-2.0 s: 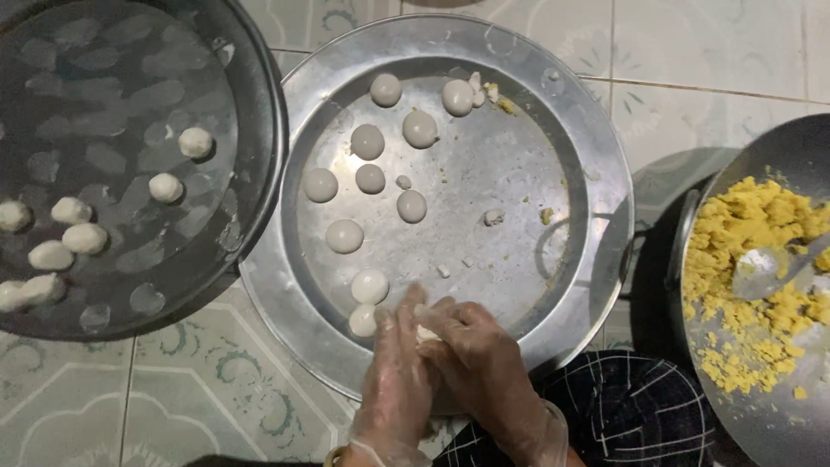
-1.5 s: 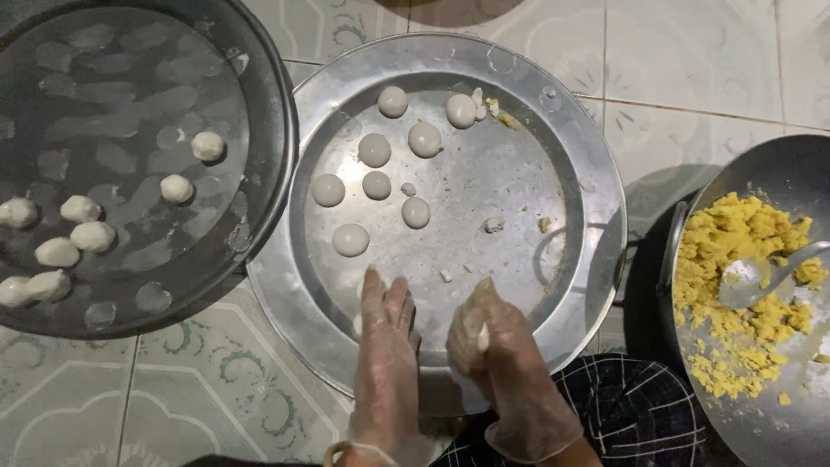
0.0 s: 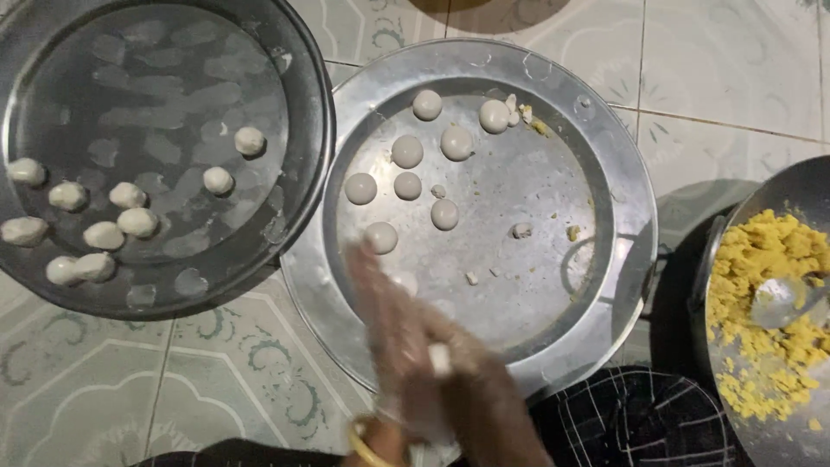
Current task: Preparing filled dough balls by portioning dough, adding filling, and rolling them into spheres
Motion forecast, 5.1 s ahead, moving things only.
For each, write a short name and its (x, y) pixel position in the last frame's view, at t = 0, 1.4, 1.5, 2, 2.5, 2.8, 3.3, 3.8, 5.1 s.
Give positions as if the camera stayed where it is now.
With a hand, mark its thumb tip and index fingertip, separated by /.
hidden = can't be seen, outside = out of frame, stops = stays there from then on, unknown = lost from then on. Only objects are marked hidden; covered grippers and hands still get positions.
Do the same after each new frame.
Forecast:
white filled dough ball: (438, 359) (229, 240) (207, 250) (217, 243) stops
white dough ball: (402, 282) (402, 282) (402, 282) (395, 287) (456, 313) (454, 323) (458, 322) (450, 336) (405, 332)
left hand: (403, 301)/(392, 277) (189, 209)/(226, 217) (185, 219)/(188, 224) (365, 282)/(370, 277) (460, 320)/(450, 286) (449, 322)/(449, 307) (464, 332)/(457, 306) (450, 324)/(449, 303) (404, 341)/(412, 308)
right hand: (429, 348)/(389, 313) (440, 302)/(429, 297) (414, 301)/(402, 288) (426, 309)/(398, 297) (456, 307)/(455, 308) (464, 329)/(460, 312) (459, 337)/(457, 318) (460, 339)/(462, 302) (715, 330)/(717, 311)

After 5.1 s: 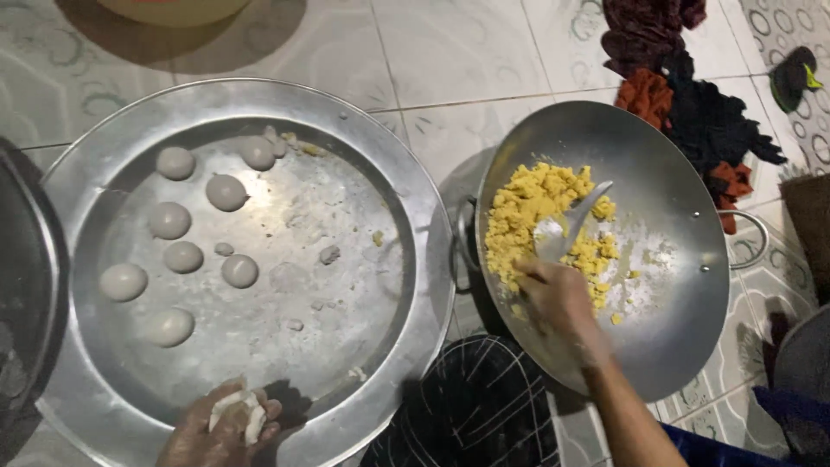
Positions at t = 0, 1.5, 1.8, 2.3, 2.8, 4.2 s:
white dough ball: (239, 413) (302, 376) (283, 378) (294, 384) (292, 385) (263, 400)
pinch of yellow filling: (525, 272) (373, 363) (347, 369) (306, 379) (295, 380) (266, 400)
left hand: (234, 427)/(236, 385) (317, 389)/(298, 344) (272, 377)/(291, 348) (282, 380)/(299, 348) (264, 386)/(290, 351) (229, 378)/(266, 352)
right hand: (522, 278)/(520, 262) (381, 368)/(376, 352) (292, 397)/(287, 387) (306, 386)/(301, 359) (549, 282)/(554, 245) (283, 395)/(277, 376)

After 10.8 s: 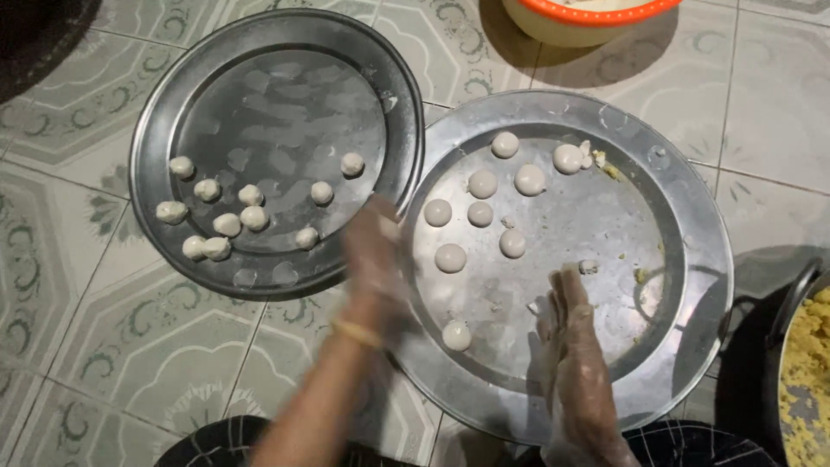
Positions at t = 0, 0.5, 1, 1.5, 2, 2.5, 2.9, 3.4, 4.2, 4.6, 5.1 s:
white dough ball: (388, 227) (343, 201) stops
white dough ball: (450, 258) (449, 261) (515, 282) (507, 329) (518, 335) (511, 340) (505, 337) (507, 337) (511, 336) (514, 336) (508, 334)
left hand: (381, 233)/(387, 228) (430, 298)/(467, 260) (493, 276)/(498, 258) (497, 327)/(495, 309) (512, 341)/(524, 325) (505, 336)/(510, 325) (508, 350)/(504, 323) (499, 336)/(501, 325) (501, 337)/(502, 327) (509, 340)/(507, 323) (492, 329)/(493, 318)
right hand: (583, 306)/(565, 267) (488, 285)/(475, 273) (505, 308)/(509, 287) (525, 347)/(525, 335) (526, 355)/(522, 336) (514, 347)/(505, 332) (523, 344)/(517, 333) (504, 352)/(501, 336) (508, 355)/(515, 357) (506, 346)/(518, 358) (511, 352)/(512, 334)

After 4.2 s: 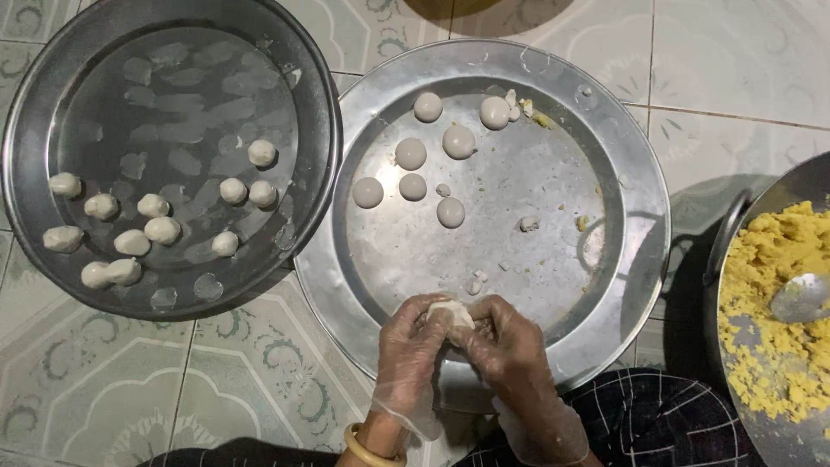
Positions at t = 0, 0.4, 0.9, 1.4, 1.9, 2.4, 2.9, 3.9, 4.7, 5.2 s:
white dough ball: (449, 314) (449, 314) (444, 312) (444, 309) (436, 312) (432, 310) (433, 312) (435, 313) stops
left hand: (448, 313)/(449, 302) (455, 316)/(453, 297) (438, 306)/(439, 293) (447, 313)/(443, 287) (442, 313)/(437, 294) (439, 306)/(432, 291) (440, 308)/(435, 291) (441, 309)/(436, 294) (453, 310)/(450, 292) (451, 310)/(442, 295)
right hand: (457, 329)/(465, 330) (453, 322)/(466, 332) (461, 326)/(461, 307) (462, 324)/(459, 308) (459, 328)/(452, 308) (454, 330)/(447, 309) (455, 330)/(449, 313) (457, 331)/(446, 312) (463, 319)/(461, 312) (456, 321)/(456, 305)

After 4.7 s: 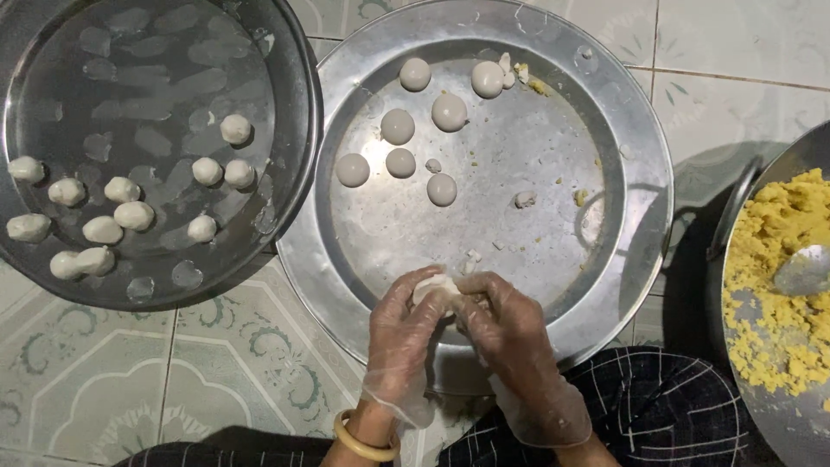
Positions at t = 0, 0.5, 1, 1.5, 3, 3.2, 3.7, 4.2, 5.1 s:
white dough ball: (436, 292) (430, 294) (425, 294) (427, 296) (434, 300) (435, 296) (421, 295) stops
left hand: (444, 293)/(441, 274) (442, 292)/(432, 277) (441, 292)/(434, 282) (440, 291)/(433, 281) (441, 293)/(437, 282) (440, 297)/(438, 278) (424, 288)/(422, 272) (420, 285)/(420, 276) (413, 286)/(412, 269)
right hand: (454, 302)/(452, 294) (447, 304)/(446, 287) (447, 306)/(445, 296) (452, 307)/(445, 293) (455, 303)/(451, 286) (455, 305)/(453, 295) (551, 287)/(545, 255) (760, 329)/(763, 296) (755, 304)/(741, 284)

